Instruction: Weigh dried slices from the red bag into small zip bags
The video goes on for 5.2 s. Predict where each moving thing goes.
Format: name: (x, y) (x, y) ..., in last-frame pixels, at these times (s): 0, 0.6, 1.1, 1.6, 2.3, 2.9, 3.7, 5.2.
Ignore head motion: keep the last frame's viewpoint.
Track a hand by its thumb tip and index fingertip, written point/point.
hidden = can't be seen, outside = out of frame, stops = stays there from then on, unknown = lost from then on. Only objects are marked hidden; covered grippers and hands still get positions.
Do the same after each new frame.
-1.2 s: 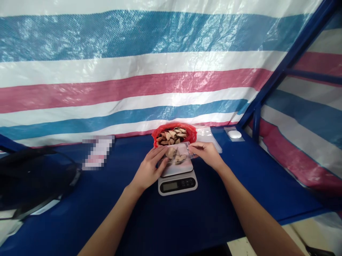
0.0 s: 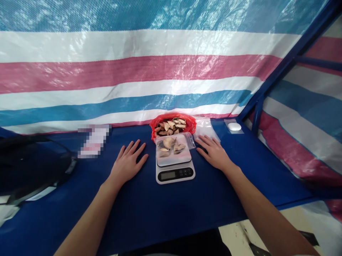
left hand: (147, 155)/(146, 144) (146, 155)/(146, 144) (157, 149)/(158, 138) (166, 150)/(168, 139) (175, 135)/(177, 131) (178, 130)/(178, 131) (171, 126)/(171, 128) (163, 131)/(163, 131)
right hand: (198, 149)/(194, 140) (198, 149)/(195, 140) (197, 139)/(194, 134) (189, 140)/(189, 137) (184, 138)/(181, 133) (188, 127)/(185, 122) (182, 126)/(182, 124) (184, 129)/(184, 132)

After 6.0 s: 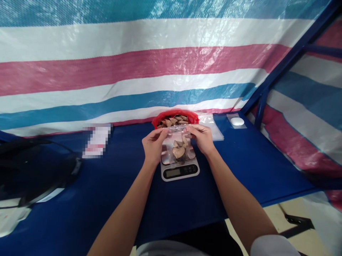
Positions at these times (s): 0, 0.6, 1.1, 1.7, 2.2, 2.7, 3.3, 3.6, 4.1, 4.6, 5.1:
left hand: (167, 130)/(167, 130) (169, 131)/(168, 132) (170, 133)/(169, 132) (173, 134)/(172, 134) (174, 135)/(173, 135) (172, 135)/(171, 135) (166, 131)/(165, 132) (165, 131)/(164, 131) (170, 132)/(169, 134) (171, 133)/(170, 134) (176, 132)/(174, 132)
right hand: (187, 127)/(186, 128) (185, 128)/(185, 130) (186, 129)/(186, 131) (184, 130)/(184, 132) (182, 132)/(181, 133) (186, 130)/(183, 134) (187, 128)/(186, 131) (186, 128)/(185, 131) (183, 131)/(181, 132) stops

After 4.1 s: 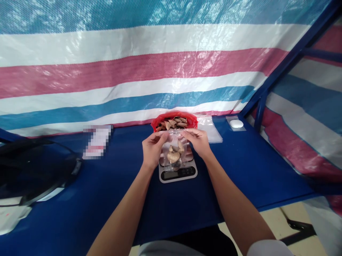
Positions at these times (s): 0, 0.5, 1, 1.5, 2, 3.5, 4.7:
left hand: (169, 134)/(168, 136) (169, 135)/(169, 136) (174, 134)/(172, 134) (176, 133)/(174, 132) (179, 132)/(177, 132) (173, 131)/(172, 133) (171, 131)/(171, 132)

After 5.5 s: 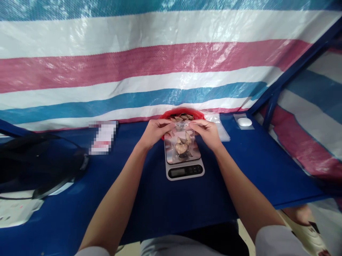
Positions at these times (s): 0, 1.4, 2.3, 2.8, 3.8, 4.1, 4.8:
small clear zip bag of dried slices: (181, 142) (145, 129) (142, 126) (143, 130) stops
left hand: (177, 125)/(177, 127) (142, 144)/(144, 135) (138, 137)/(141, 130) (166, 145)/(169, 138) (161, 151)/(162, 142) stops
right hand: (189, 125)/(188, 124) (148, 135)/(145, 134) (146, 138)/(141, 136) (189, 140)/(186, 136) (202, 145)/(198, 138) stops

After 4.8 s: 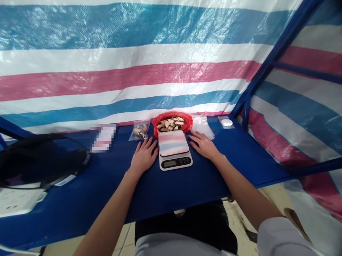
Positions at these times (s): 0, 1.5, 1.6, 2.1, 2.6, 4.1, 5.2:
empty small clear zip bag: hidden (199, 128) (199, 127) (192, 129) (176, 132) (160, 137) (162, 134)
left hand: (158, 149)/(158, 140) (157, 149)/(157, 142) (156, 148)/(156, 142) (164, 137)/(166, 135) (167, 129)/(166, 128) (164, 123)/(164, 124) (170, 120)/(168, 128)
right hand: (191, 142)/(188, 136) (199, 129)/(198, 128) (200, 127)/(199, 127) (194, 123)/(193, 124) (186, 122)/(181, 123) (168, 124)/(168, 124) (168, 125)/(167, 127)

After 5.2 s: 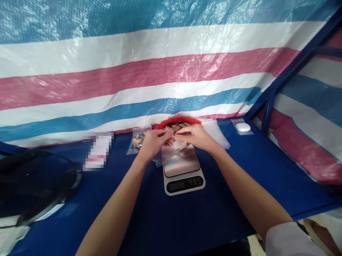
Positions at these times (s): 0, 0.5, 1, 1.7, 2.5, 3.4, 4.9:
empty small clear zip bag: (167, 149) (168, 152) (170, 151) (174, 147) (173, 143) (175, 142) (162, 142)
left hand: (176, 131)/(174, 140) (175, 138)/(172, 144) (175, 137)/(171, 143) (181, 139)/(176, 129) (182, 142)/(176, 127) (183, 143)/(176, 126) (175, 135)/(167, 125)
right hand: (174, 138)/(173, 138) (176, 137)/(177, 139) (174, 139)/(174, 141) (181, 133)/(180, 137) (180, 130)/(181, 133) (177, 129)/(175, 131) (182, 125)/(180, 126)

